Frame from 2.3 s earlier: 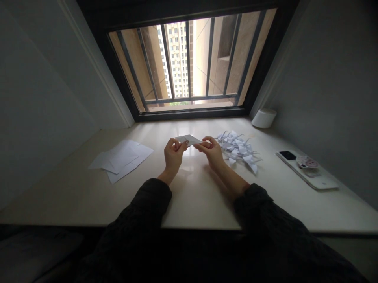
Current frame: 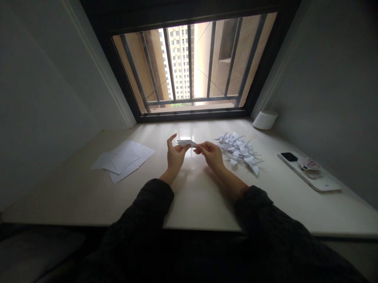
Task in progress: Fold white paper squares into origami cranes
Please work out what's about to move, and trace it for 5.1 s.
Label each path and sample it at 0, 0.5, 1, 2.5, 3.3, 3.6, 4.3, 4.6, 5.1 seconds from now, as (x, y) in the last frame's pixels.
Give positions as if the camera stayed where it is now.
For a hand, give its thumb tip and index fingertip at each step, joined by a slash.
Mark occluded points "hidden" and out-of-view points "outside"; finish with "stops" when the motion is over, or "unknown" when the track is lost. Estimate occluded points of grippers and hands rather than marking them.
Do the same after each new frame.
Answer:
left hand: (190, 145)/(177, 135) (193, 146)/(192, 140) (192, 146)/(192, 142) (193, 146)/(189, 144) (193, 145)/(189, 144) (193, 144)/(185, 143) (187, 141)/(179, 141) (188, 145)/(183, 138) (190, 145)/(188, 138)

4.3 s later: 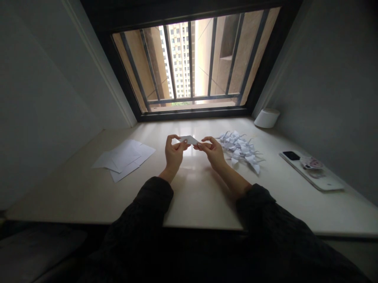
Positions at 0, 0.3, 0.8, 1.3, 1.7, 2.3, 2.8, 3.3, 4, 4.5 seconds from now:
partly folded white paper crane: (189, 140) (190, 143) (193, 145) (196, 140) (197, 142) (195, 142) (196, 141) (196, 141) (199, 139) (200, 138)
left hand: (187, 140)/(179, 139) (189, 143)/(183, 137) (190, 144)/(188, 136) (191, 142)/(190, 140) (193, 144)/(191, 138) (191, 145)/(191, 141) (192, 145)/(191, 142) (192, 145)/(191, 141) stops
right hand: (199, 143)/(202, 142) (197, 144)/(200, 144) (195, 147)/(194, 143) (195, 148)/(196, 141) (195, 148)/(194, 141) (196, 147)/(196, 141) (196, 146)/(196, 142) (198, 144)/(198, 142) (199, 143)/(200, 140) (200, 143)/(201, 139)

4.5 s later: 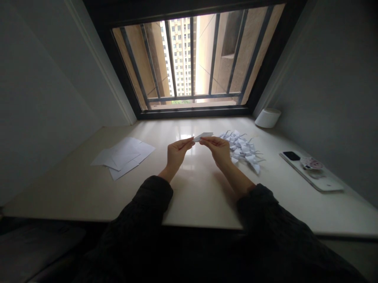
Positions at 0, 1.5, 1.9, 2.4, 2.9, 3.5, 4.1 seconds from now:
right hand: (200, 142)/(202, 138) (200, 142)/(202, 139) (199, 142)/(200, 138) (201, 141)/(202, 139) (203, 140)/(209, 142) (201, 141)/(211, 145) (203, 140)/(213, 144)

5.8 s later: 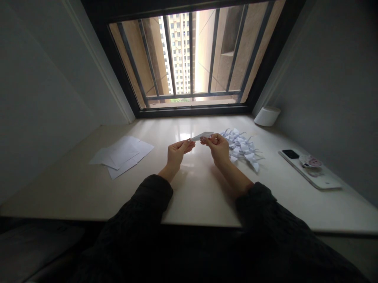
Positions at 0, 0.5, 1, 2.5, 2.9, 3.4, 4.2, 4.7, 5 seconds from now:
partly folded white paper crane: (201, 136) (202, 136) (201, 136) (202, 138) (205, 139) (203, 141) (201, 136) (191, 140) (189, 140)
left hand: (191, 140)/(193, 141) (192, 140)/(194, 142) (192, 139)/(195, 144) (194, 143)/(194, 144) (196, 145)/(196, 146) (197, 146)/(197, 147) (195, 144)/(196, 147) stops
right hand: (202, 138)/(211, 141) (203, 136)/(211, 139) (203, 137)/(211, 139) (200, 139)/(202, 135) (200, 139)/(198, 141) (203, 136)/(200, 138) (200, 139)/(199, 143) (197, 142)/(194, 141) (196, 143)/(194, 142)

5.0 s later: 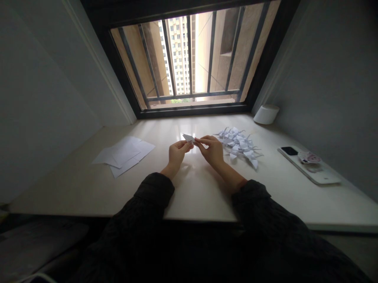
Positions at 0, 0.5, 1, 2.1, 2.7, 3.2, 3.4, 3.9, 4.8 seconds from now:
partly folded white paper crane: (189, 138) (188, 139) (190, 139) (191, 142) (195, 139) (196, 135) (196, 136) (196, 136) (193, 137)

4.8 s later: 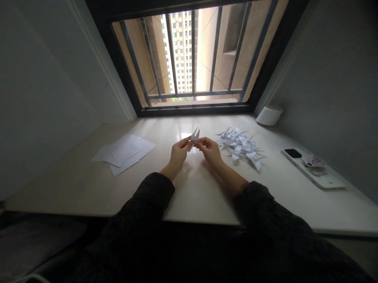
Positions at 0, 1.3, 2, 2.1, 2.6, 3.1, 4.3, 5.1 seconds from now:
partly folded white paper crane: (195, 137) (191, 143) (187, 142) (188, 144) (193, 144) (194, 146) (194, 144) (195, 143)
left hand: (194, 141)/(194, 136) (190, 138)/(191, 141) (186, 138)/(186, 141) (186, 139)/(187, 141) (192, 139)/(192, 146) (194, 140)/(194, 147) (192, 139)/(194, 143) (192, 140)/(195, 142)
right hand: (195, 141)/(196, 143) (194, 143)/(192, 140) (192, 149)/(188, 140) (191, 150)/(188, 141) (192, 146)/(193, 146) (192, 150)/(192, 150) (194, 144)/(193, 144) (196, 143)/(197, 141)

